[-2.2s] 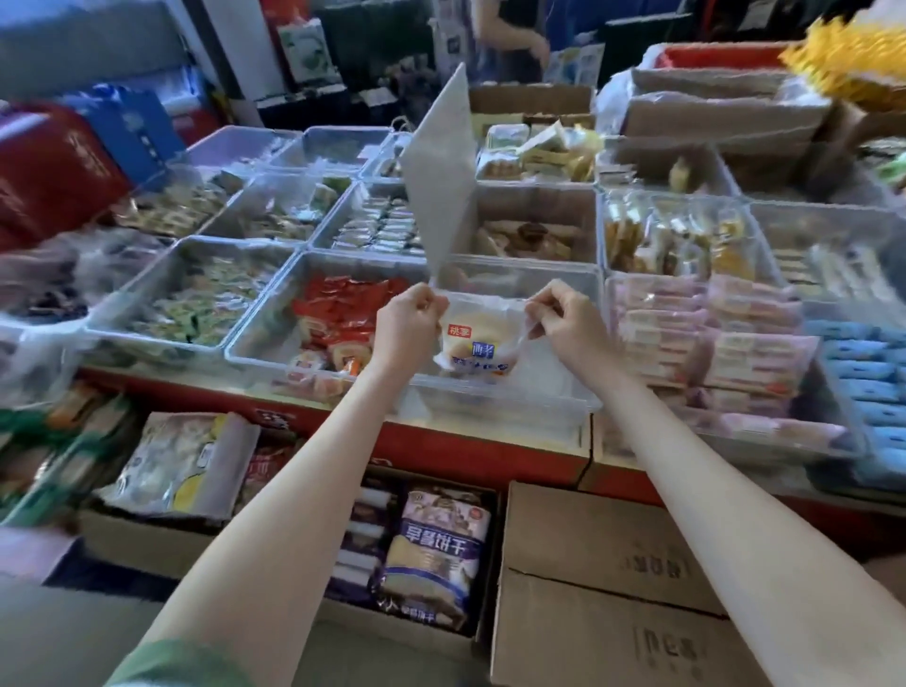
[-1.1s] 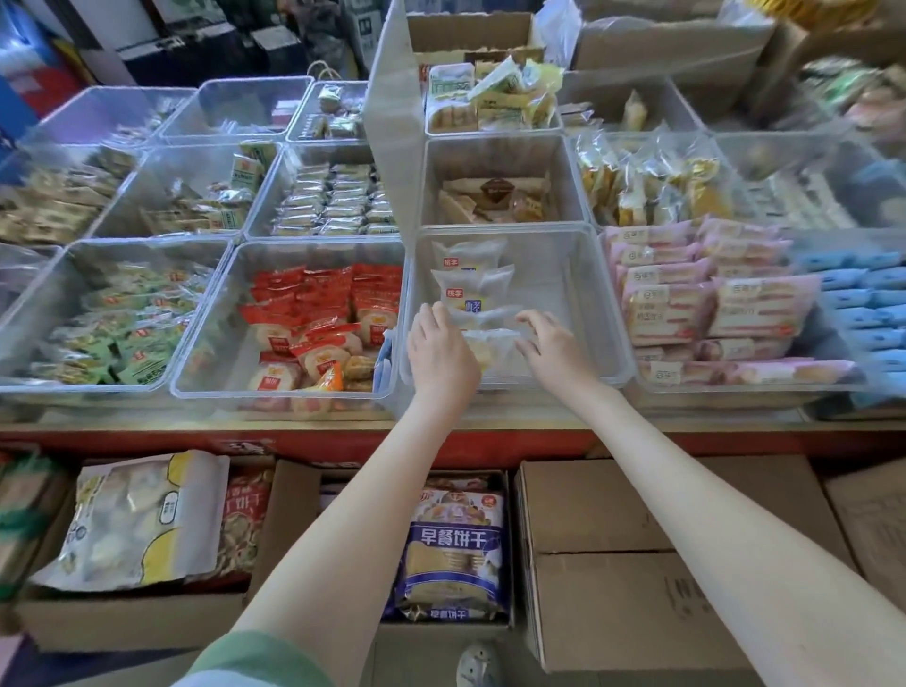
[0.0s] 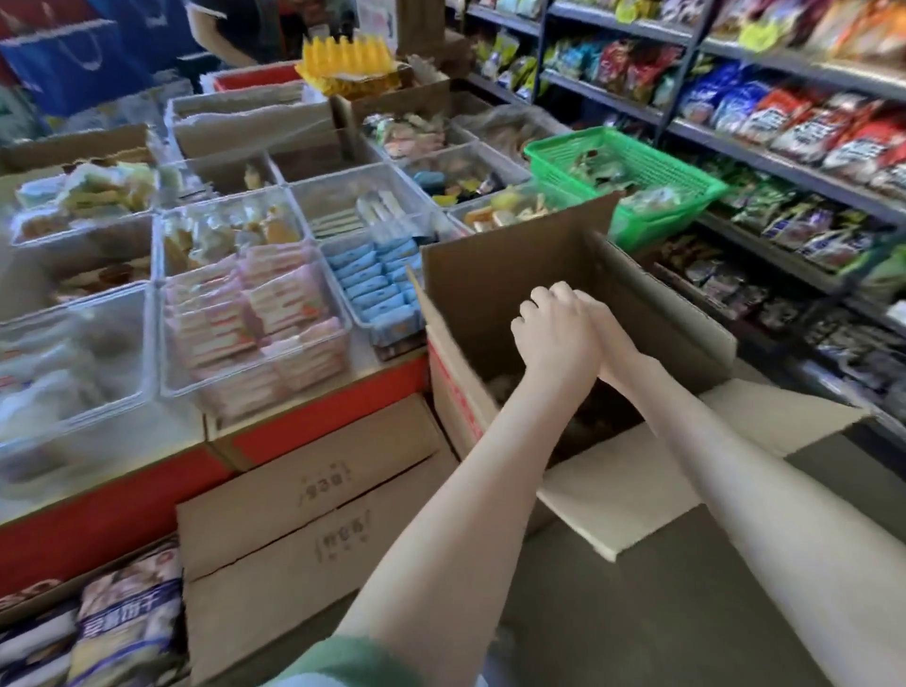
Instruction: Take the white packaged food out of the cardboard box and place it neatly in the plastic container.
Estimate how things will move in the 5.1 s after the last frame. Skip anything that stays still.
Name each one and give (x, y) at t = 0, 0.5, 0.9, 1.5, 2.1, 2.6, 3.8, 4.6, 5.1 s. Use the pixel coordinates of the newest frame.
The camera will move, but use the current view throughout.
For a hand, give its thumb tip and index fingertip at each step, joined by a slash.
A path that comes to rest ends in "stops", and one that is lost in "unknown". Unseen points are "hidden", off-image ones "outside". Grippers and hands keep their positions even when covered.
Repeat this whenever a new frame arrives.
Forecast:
white bread packet with blue label: hidden (470, 438) (470, 438) (483, 432) (506, 403) (563, 374) (599, 416) (327, 577) (213, 526)
left hand: (568, 319)/(554, 295) (582, 362)/(554, 346) (542, 400)/(507, 378) (496, 441)/(470, 445) (513, 407)/(499, 410) (553, 340)/(546, 353) (581, 378)/(583, 384) (265, 569)/(309, 549) (143, 510)/(197, 498)
right hand: (545, 324)/(531, 321) (588, 343)/(581, 339) (574, 384)/(561, 370) (546, 415)/(520, 396) (531, 419)/(506, 388) (556, 357)/(540, 337) (618, 348)/(580, 380) (330, 505)/(310, 526) (208, 460)/(199, 473)

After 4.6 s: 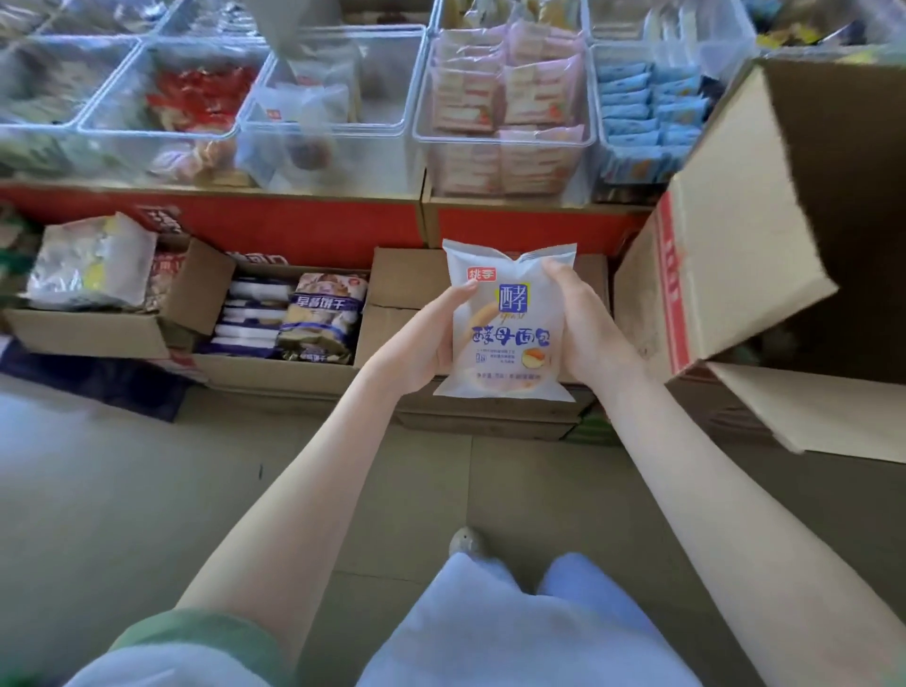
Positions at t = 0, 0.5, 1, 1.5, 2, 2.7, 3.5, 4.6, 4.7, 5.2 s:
white bread packet with blue label: (507, 322) (426, 239) (357, 47) (381, 31) (377, 40) (386, 64) stops
white bread packet with blue label: (711, 284) (711, 284) (711, 284) (711, 284) (711, 284) (711, 284) (711, 284) (711, 284) (711, 284) (734, 291)
left hand: (477, 280)/(503, 293) (397, 199)/(428, 217) (340, 16)/(336, 39) (367, 26)/(366, 12) (368, 17)/(362, 23) (387, 36)/(384, 3) (825, 161)/(806, 134) (730, 319)/(719, 278) (722, 319)/(711, 279) (724, 319)/(715, 270)
right hand: (541, 263)/(509, 277) (451, 185)/(435, 198) (382, 11)/(378, 18) (412, 15)/(419, 4) (405, 22)/(403, 14) (406, 27)/(413, 6) (833, 172)/(843, 150) (758, 296)/(759, 287) (753, 284)/(754, 279) (743, 278)/(738, 276)

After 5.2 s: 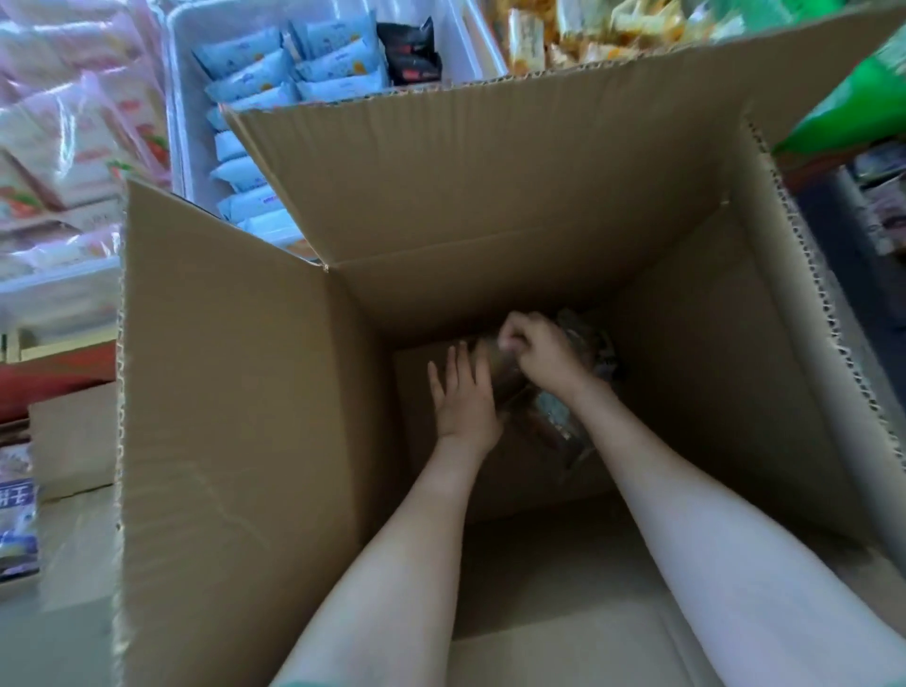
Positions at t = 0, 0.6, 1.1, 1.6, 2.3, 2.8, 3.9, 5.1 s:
white bread packet with blue label: (505, 365) (586, 455) outside outside outside outside outside outside
left hand: (502, 404)/(478, 336) (653, 468)/(532, 402) unknown
right hand: (512, 344)/(503, 347) (701, 351)/(736, 267) unknown

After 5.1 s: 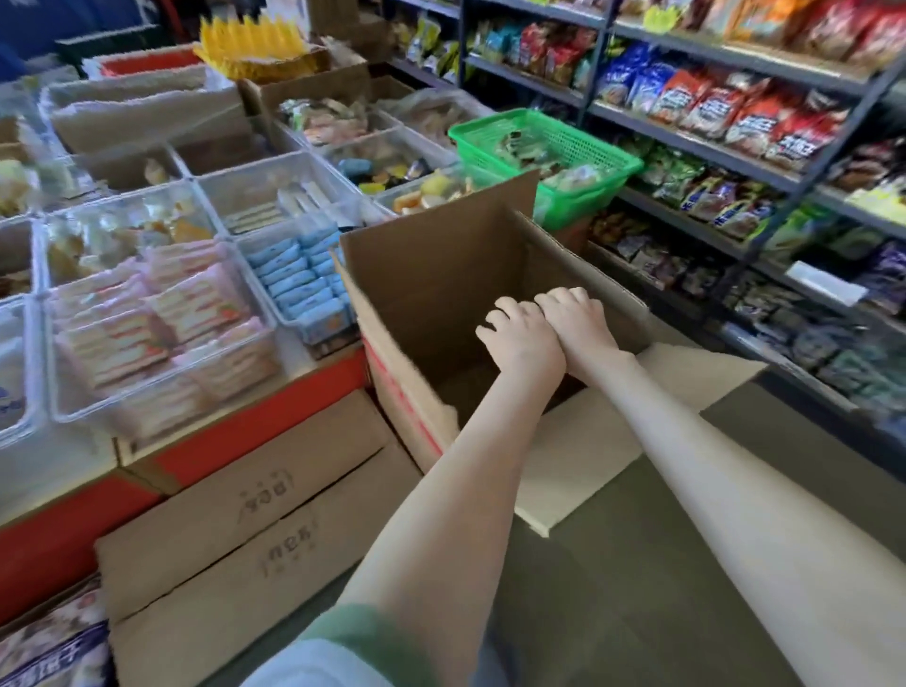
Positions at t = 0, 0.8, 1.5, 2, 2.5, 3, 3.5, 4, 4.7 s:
white bread packet with blue label: hidden (508, 393) (498, 401) (524, 403) (517, 338) (532, 375) (131, 526) outside outside
left hand: (535, 336)/(514, 304) (486, 404)/(464, 378) (492, 422)/(474, 402) (508, 424)/(492, 389) (533, 341)/(494, 339) (537, 344)/(507, 352) (182, 453)/(208, 443) outside outside
right hand: (533, 322)/(539, 306) (515, 392)/(515, 367) (499, 424)/(502, 380) (497, 392)/(510, 404) (547, 296)/(532, 338) (526, 327)/(499, 350) (175, 414)/(160, 451) outside outside

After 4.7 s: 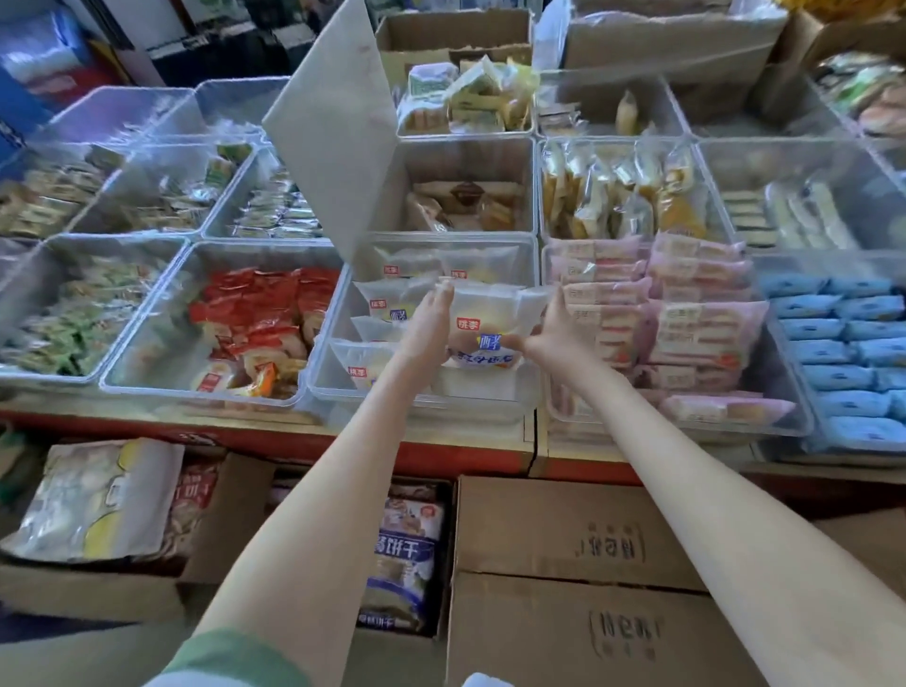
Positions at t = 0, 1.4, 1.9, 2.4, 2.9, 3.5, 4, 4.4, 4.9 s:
white bread packet with blue label: (488, 329) (479, 387) stops
white bread packet with dark brown label: outside outside outside outside outside outside outside hidden (730, 627)
left hand: (452, 281)/(461, 296) outside outside outside outside/(893, 614) outside outside outside (655, 511)/(628, 478)
right hand: (497, 336)/(532, 287) outside outside outside outside outside outside unknown

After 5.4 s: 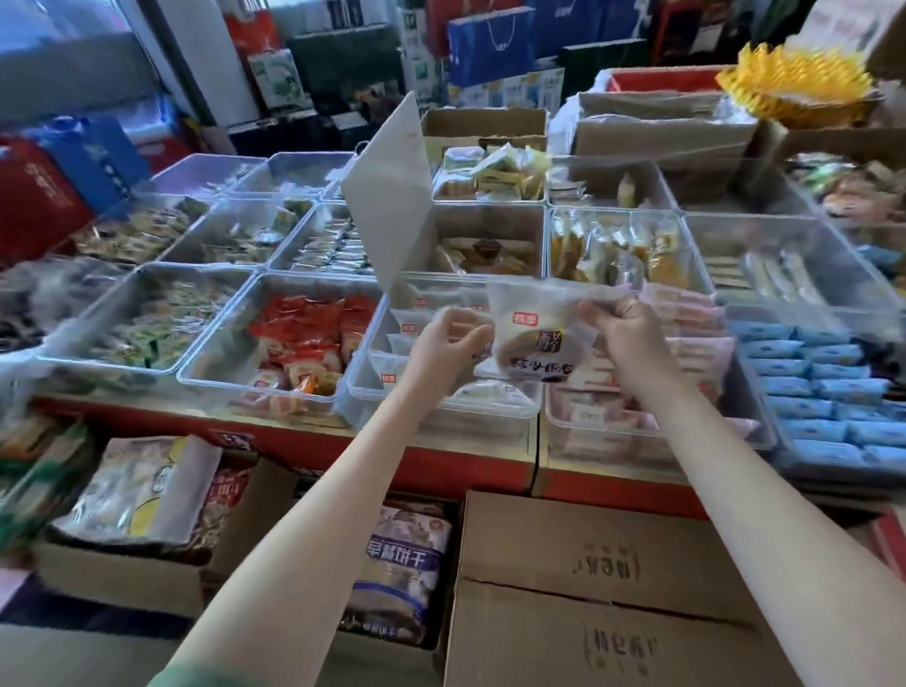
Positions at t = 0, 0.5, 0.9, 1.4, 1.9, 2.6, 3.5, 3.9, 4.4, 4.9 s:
white bread packet with blue label: (391, 371) (391, 371) (391, 371) (419, 380) (406, 379) stops
white bread packet with blue label: (488, 394) (488, 394) (470, 375) (467, 355) stops
white bread packet with dark brown label: (538, 333) (531, 327) (504, 338) (477, 381) (469, 392) stops
left hand: (488, 326)/(480, 322) (479, 379)/(475, 396) (447, 356)/(460, 364) (428, 375)/(428, 352) (380, 350)/(382, 359) (397, 335)/(403, 326) (414, 329)/(414, 307) (403, 327)/(417, 298) (426, 304)/(439, 274) (421, 304)/(431, 286)
right hand: (577, 302)/(563, 302) (575, 322)/(566, 308) (545, 329)/(540, 319) (512, 376)/(500, 378) (438, 372)/(445, 333) (435, 333)/(443, 321) (411, 336)/(437, 317) (444, 336)/(439, 340) (432, 305)/(456, 282) (433, 297)/(447, 284)

